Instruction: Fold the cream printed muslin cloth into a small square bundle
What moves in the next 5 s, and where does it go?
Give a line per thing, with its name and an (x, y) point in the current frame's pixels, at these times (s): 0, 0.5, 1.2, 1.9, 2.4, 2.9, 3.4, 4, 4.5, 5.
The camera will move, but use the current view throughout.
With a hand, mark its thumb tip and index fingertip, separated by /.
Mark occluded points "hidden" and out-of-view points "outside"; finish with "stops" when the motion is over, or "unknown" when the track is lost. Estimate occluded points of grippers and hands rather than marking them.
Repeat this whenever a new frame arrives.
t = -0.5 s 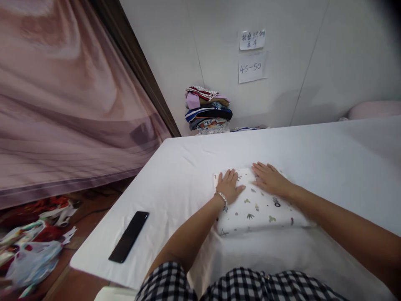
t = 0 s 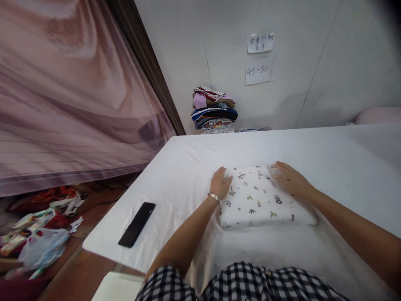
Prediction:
cream printed muslin cloth: (263, 196) (262, 196) (253, 185) (254, 185) (255, 185) (243, 177) stops
left hand: (232, 179)/(228, 170) (227, 186)/(220, 184) unknown
right hand: (274, 177)/(272, 167) (286, 181)/(289, 176) (280, 184)/(292, 171) (260, 169)/(261, 163) (273, 180)/(274, 183) (266, 180)/(268, 179) (270, 192)/(270, 192) (269, 196)/(273, 200) (266, 196)/(269, 199) (269, 197)/(272, 201)

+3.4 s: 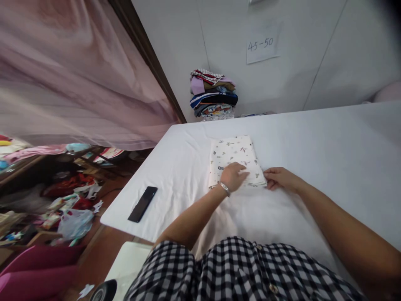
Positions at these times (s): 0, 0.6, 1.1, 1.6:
left hand: (247, 172)/(245, 168) (260, 186)/(254, 178) (258, 183)/(255, 182) (259, 182)/(257, 180)

